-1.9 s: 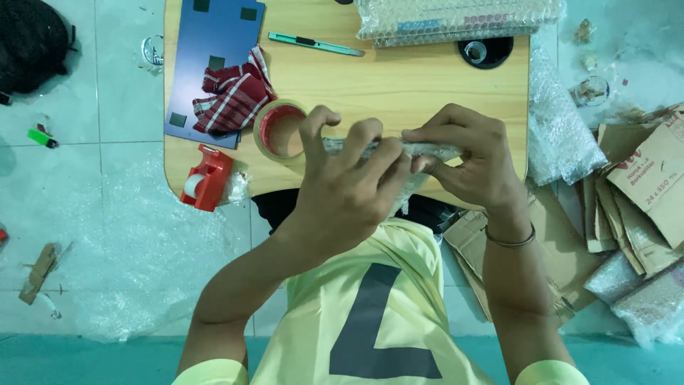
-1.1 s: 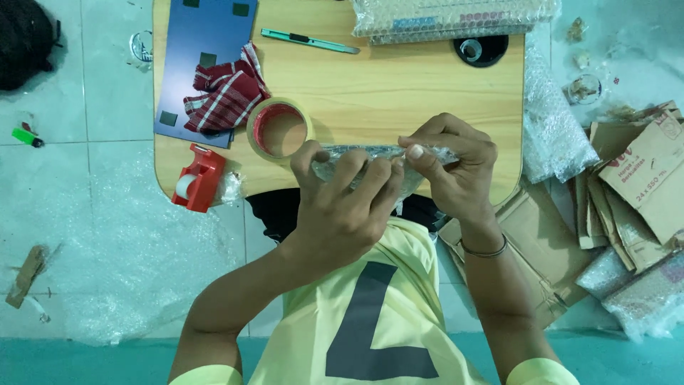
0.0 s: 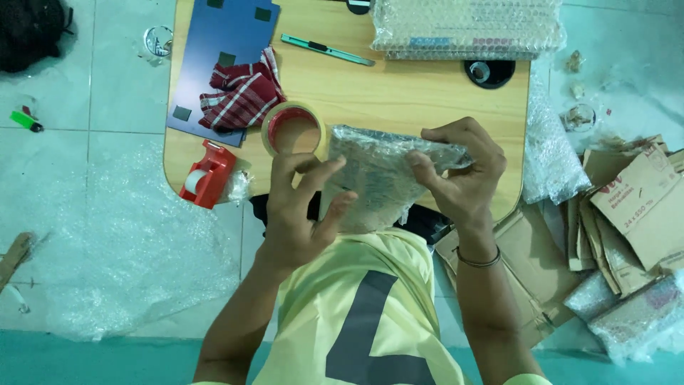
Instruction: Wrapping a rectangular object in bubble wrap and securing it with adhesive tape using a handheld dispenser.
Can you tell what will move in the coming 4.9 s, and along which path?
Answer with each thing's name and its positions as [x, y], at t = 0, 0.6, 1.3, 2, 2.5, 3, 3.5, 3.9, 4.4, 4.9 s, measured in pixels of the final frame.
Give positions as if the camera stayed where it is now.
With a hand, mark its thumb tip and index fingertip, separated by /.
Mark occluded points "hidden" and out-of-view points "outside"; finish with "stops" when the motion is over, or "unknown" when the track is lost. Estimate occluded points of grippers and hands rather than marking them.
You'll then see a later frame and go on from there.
bubble-wrapped cardboard package: [383, 176] [388, 164] [462, 143] [435, 171] [384, 209] [367, 167] [369, 165] [363, 164] [343, 145] [343, 145]
red tape dispenser: [207, 174] [207, 174] [207, 174] [207, 174] [207, 174] [207, 174] [207, 174] [214, 175] [283, 200] [342, 206]
left hand: [354, 194]/[348, 159] [347, 205]/[326, 167] [358, 234]/[352, 173] [339, 204]/[337, 184] [349, 216]/[366, 188] [367, 146]/[368, 101] [278, 175]/[249, 117] [234, 198]/[190, 164] [280, 223]/[262, 186] [325, 227]/[333, 194]
right hand: [413, 152]/[424, 130] [424, 149]/[434, 136] [575, 149]/[558, 121] [620, 197]/[563, 175] [434, 218]/[456, 127] [429, 171]/[438, 152] [417, 166]/[423, 117] [422, 152]/[431, 126] [416, 235]/[415, 234] [354, 229]/[372, 200]

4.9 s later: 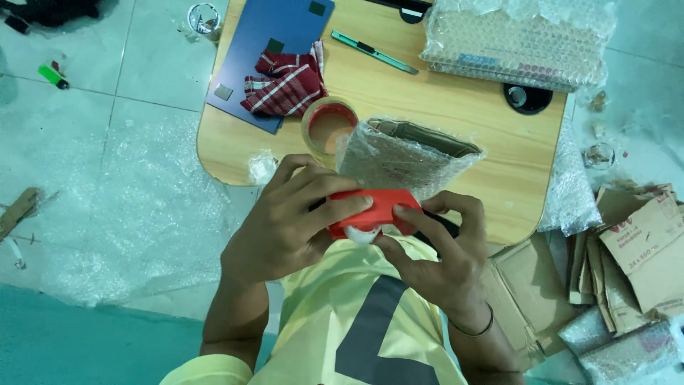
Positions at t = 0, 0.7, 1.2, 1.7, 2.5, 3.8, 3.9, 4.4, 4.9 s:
red tape dispenser: [372, 213] [363, 212] [360, 204] [359, 205] [362, 210] [337, 188] [304, 164] [246, 143] [248, 146]
strip of clear tape: hidden hidden hidden hidden hidden [435, 254] [434, 240] [421, 234] [383, 246]
left hand: [350, 231]/[370, 200] [337, 227]/[354, 198] [332, 215]/[349, 187] [329, 217]/[346, 185] [336, 224]/[350, 189] [324, 209]/[322, 178] [305, 188]/[281, 151] [256, 169]/[228, 133] [350, 259]/[361, 234]
right hand: [376, 237]/[402, 211] [407, 255]/[412, 255] [401, 239]/[416, 246] [405, 240]/[423, 246] [404, 236]/[415, 235] [454, 267]/[446, 241] [438, 256]/[440, 240] [429, 249]/[488, 174] [387, 256]/[415, 178]

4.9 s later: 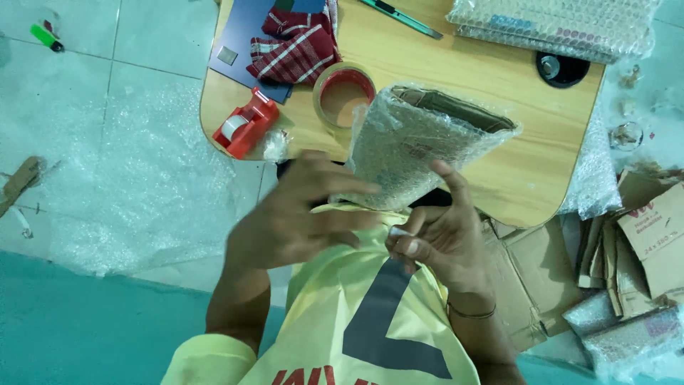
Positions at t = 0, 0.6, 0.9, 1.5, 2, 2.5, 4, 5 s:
bubble-wrapped cardboard package: [422, 141] [422, 141] [422, 141] [414, 158] [414, 168] [421, 169] [413, 158] [418, 157]
strip of clear tape: [399, 232] [369, 259] [385, 213] [425, 90] [427, 116] hidden hidden hidden
left hand: [364, 246]/[377, 221] [359, 251]/[354, 252] [320, 120]/[307, 113] [426, 80]/[436, 69] [415, 107]/[414, 104] [399, 121]/[414, 116] [402, 135]/[401, 132] [309, 126]/[272, 75]
right hand: [403, 243]/[435, 159] [373, 276]/[364, 208] [432, 152]/[500, 85] [433, 128]/[444, 106] [427, 129]/[443, 73] [428, 132]/[428, 67] [424, 131]/[427, 106] [490, 133]/[465, 85]

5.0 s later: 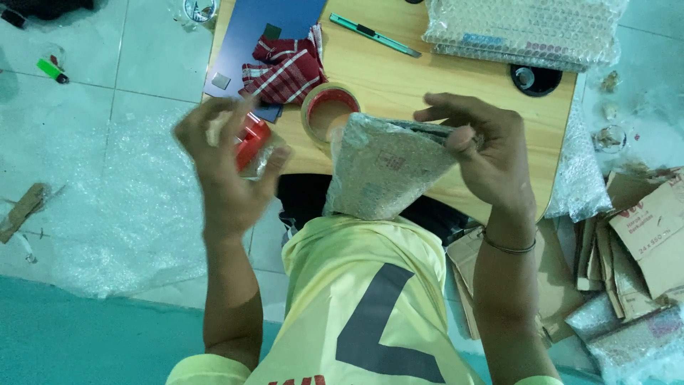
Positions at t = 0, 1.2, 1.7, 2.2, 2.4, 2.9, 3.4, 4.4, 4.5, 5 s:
bubble-wrapped cardboard package: [391, 165] [383, 149] stops
red tape dispenser: [250, 141] [349, 192] [366, 203] [370, 218] [372, 219] [382, 233] [387, 235] [376, 210] [376, 208] [373, 214]
left hand: [294, 144]/[257, 101] [337, 210]/[338, 193] [355, 218]/[362, 211] [357, 232]/[359, 228] [359, 238]/[360, 230] [370, 259]/[372, 257] [376, 267]/[378, 263] [354, 231]/[357, 208] [355, 226]/[361, 209] [351, 234]/[354, 212]
right hand: [453, 140]/[431, 100] [365, 213]/[377, 203] [399, 247]/[413, 232] [423, 259]/[429, 242] [427, 260]/[433, 242] [433, 273]/[443, 265] [435, 278]/[451, 268] [427, 248]/[434, 234] [427, 244]/[435, 232] [422, 252]/[425, 237]

